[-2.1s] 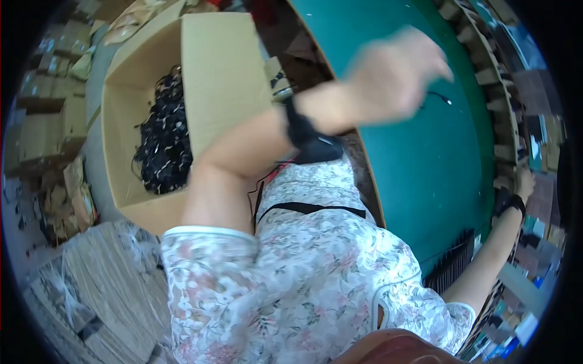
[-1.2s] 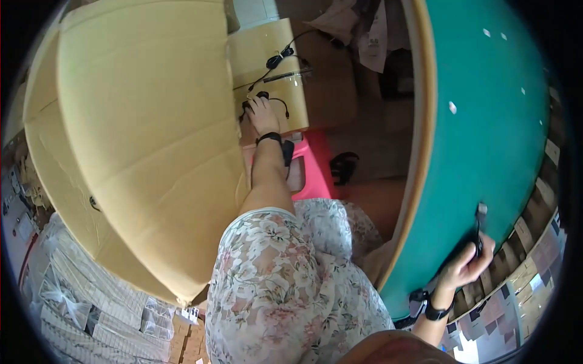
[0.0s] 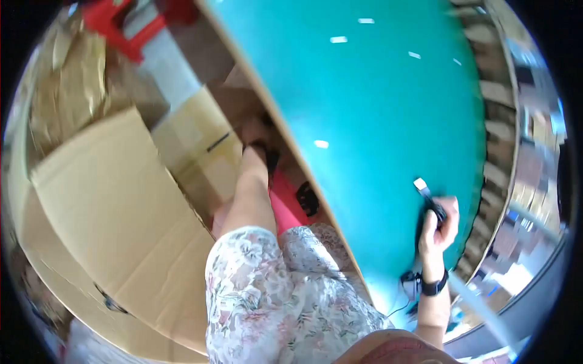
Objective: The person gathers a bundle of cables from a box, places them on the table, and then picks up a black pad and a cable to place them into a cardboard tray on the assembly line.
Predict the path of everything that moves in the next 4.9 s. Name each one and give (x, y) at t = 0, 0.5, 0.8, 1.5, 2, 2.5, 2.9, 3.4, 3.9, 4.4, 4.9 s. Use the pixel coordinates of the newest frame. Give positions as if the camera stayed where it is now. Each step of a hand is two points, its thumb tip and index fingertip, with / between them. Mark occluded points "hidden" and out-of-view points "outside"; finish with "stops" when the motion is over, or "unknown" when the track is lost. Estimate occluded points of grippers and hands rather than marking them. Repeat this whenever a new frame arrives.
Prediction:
coiled black USB cable: (435, 211) (431, 198) (452, 228) (489, 226) (482, 239) (471, 258) (432, 270) (439, 229) (444, 215) (456, 202) (482, 202)
coiled black USB cable: hidden (125, 73) (154, 3) (389, 100) (379, 72) stops
coiled black USB cable: (192, 113) (126, 84) (162, 19) (404, 137) (386, 102) stops
coiled black USB cable: (189, 96) (130, 89) (177, 34) (427, 150) (403, 117) stops
flat black pad: hidden hidden hidden hidden hidden hidden (451, 307) (436, 279) (508, 231) (502, 190) (517, 230)
left hand: (238, 127)/(236, 127) (158, 84)/(152, 83) (391, 157)/(251, 53) (443, 234)/(471, 229) (441, 260)/(459, 254) (468, 272)/(460, 269) (454, 252)/(446, 252) (460, 211)/(453, 212) (458, 206)/(457, 191) (464, 202)/(463, 186) (460, 220)/(481, 209)
right hand: (418, 211)/(425, 201) (424, 201)/(440, 188) (451, 232)/(450, 220) (487, 226)/(489, 226) (486, 210)/(490, 208) (467, 261)/(471, 249) (437, 290)/(443, 281) (437, 276)/(437, 275) (508, 233)/(508, 230) (501, 192)/(502, 192) (482, 202)/(475, 187)

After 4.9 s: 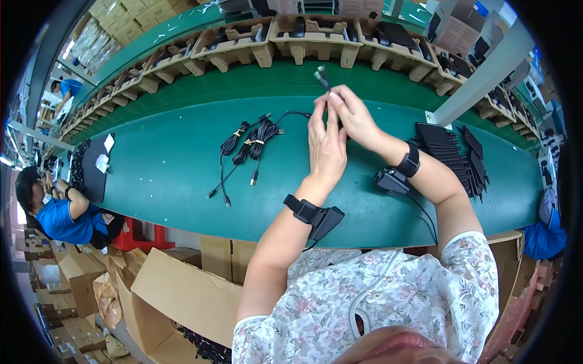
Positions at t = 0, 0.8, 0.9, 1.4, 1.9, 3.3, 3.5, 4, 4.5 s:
coiled black USB cable: (245, 148) (245, 148) (245, 148) (245, 148) (245, 148) (266, 148) (285, 153) (290, 158) (297, 166)
coiled black USB cable: (261, 138) (261, 138) (261, 138) (261, 138) (261, 138) (274, 146) (294, 155) (301, 162) (310, 172)
flat black pad: (431, 132) (431, 132) (431, 132) (431, 132) (431, 132) (392, 121) (376, 124) (384, 80) (370, 20)
left hand: (342, 126)/(333, 102) (337, 135)/(330, 115) (337, 137)/(332, 117) (330, 137)/(326, 118) (326, 137)/(323, 122) (272, 155)/(256, 132) (292, 162)/(279, 137) unknown
right hand: (330, 97)/(324, 97) (370, 28)/(372, 26) (365, 28)/(368, 27) (363, 24)/(366, 24) (378, 31)/(381, 30) (401, 141)/(399, 122) (380, 142)/(380, 118) (388, 75)/(389, 62) (371, 7)/(376, 3)

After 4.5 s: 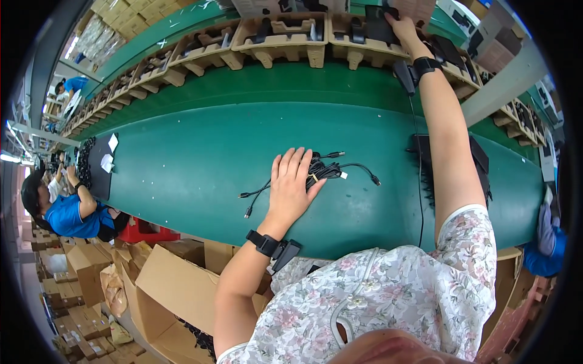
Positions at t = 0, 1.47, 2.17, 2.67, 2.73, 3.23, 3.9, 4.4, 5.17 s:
coiled black USB cable: hidden hidden hidden hidden hidden hidden hidden (307, 116) (323, 171)
flat black pad: (381, 25) (387, 40) (403, 34) (416, 26) (419, 22) (409, 23) hidden hidden hidden
left hand: (322, 180)/(308, 152) (317, 169)/(300, 140) (316, 179)/(304, 152) (314, 176)/(302, 152) (315, 178)/(301, 153) (316, 179)/(301, 152) (312, 171)/(294, 144) (284, 143)/(263, 123) (329, 160)/(331, 164)
right hand: (382, 12)/(387, 9) (378, 33)/(383, 27) (405, 30)/(416, 36) (417, 18)/(425, 18) (419, 16)/(426, 14) (405, 32)/(405, 24) (303, 150)/(298, 139) (310, 124)/(309, 117) (337, 168)/(311, 158)

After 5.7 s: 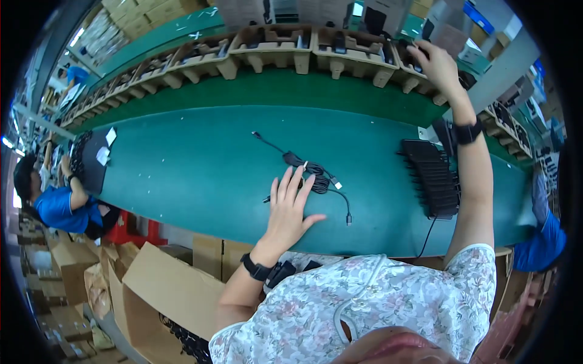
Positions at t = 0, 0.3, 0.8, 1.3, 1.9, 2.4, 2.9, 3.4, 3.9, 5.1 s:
coiled black USB cable: (303, 165) (303, 165) (303, 165) (303, 165) (303, 165) (303, 165) (303, 165) (303, 165) (303, 165) (311, 122)
flat black pad: (419, 149) (419, 149) (419, 149) (419, 149) (419, 149) (405, 153) (308, 196) (392, 24) (377, 32) (389, 60)
left hand: (319, 208)/(314, 176) (310, 207)/(305, 181) (300, 204)/(293, 180) (291, 201)/(284, 179) unknown
right hand: (411, 49)/(415, 44) (416, 44)/(421, 44) (403, 52)/(403, 51) (394, 67)/(395, 75) (406, 146)/(401, 120) (401, 159)/(399, 130) (323, 167)/(314, 161) (404, 14)/(405, 7) (375, 18)/(373, 15) (308, 106)/(300, 105)

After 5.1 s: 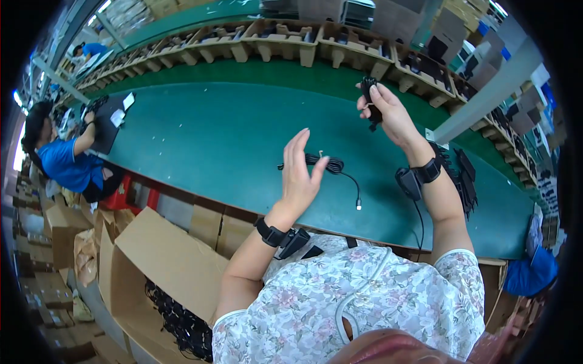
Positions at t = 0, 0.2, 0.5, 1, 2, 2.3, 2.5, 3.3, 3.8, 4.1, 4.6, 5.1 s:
coiled black USB cable: (371, 102) (360, 130) (342, 156) (427, 53) (351, 144) (412, 50) (414, 50) hidden hidden hidden hidden hidden
flat black pad: (414, 150) (414, 150) (414, 150) (414, 150) (414, 150) (414, 150) (414, 150) (414, 150) (414, 150) (393, 141) (383, 129) (398, 45)
left hand: (324, 154)/(315, 136) (373, 169)/(374, 168) (354, 166)/(357, 170) (286, 158)/(278, 140) (325, 144)/(336, 149) (282, 169)/(283, 155) (278, 175)/(280, 159) (270, 172)/(274, 158) (267, 171)/(270, 157) (266, 170)/(269, 155) (261, 171)/(265, 156) (258, 173)/(262, 158)
right hand: (370, 88)/(360, 87) (369, 108)/(349, 114) (351, 155)/(351, 143) (425, 53)/(423, 53) (361, 154)/(352, 138) (413, 51)/(417, 48) (418, 52)/(421, 52) (407, 51)/(404, 54) (395, 81)/(394, 61) (395, 150)/(392, 124) (380, 137)/(377, 116) (410, 33)/(411, 29)

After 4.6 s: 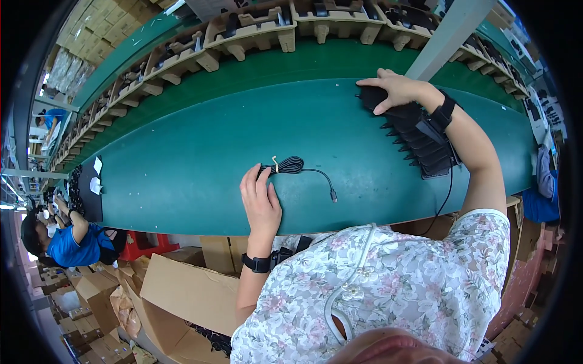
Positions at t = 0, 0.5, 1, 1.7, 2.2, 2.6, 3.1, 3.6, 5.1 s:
coiled black USB cable: (283, 167) (283, 167) (283, 167) (250, 138) (276, 168) outside hidden hidden hidden
flat black pad: (375, 96) (366, 4) outside outside outside hidden hidden hidden hidden
flat black pad: hidden (374, 110) (374, 110) (374, 110) (374, 110) (374, 110) (374, 110) (374, 110) outside
large open cardboard box: (184, 308) (184, 308) (184, 308) (184, 308) (184, 308) (184, 308) (201, 321) (203, 323) (192, 311)
left hand: (270, 185)/(269, 169) (267, 188)/(267, 172) (266, 194)/(264, 177) (275, 181)/(257, 175) (273, 153)/(284, 147) (138, 242)/(130, 237) (198, 319)/(197, 320) (188, 311)/(190, 311) (227, 310)/(210, 307)
right hand: (378, 108)/(368, 86) outside outside (257, 150)/(262, 140) (288, 164)/(272, 153) outside outside outside outside

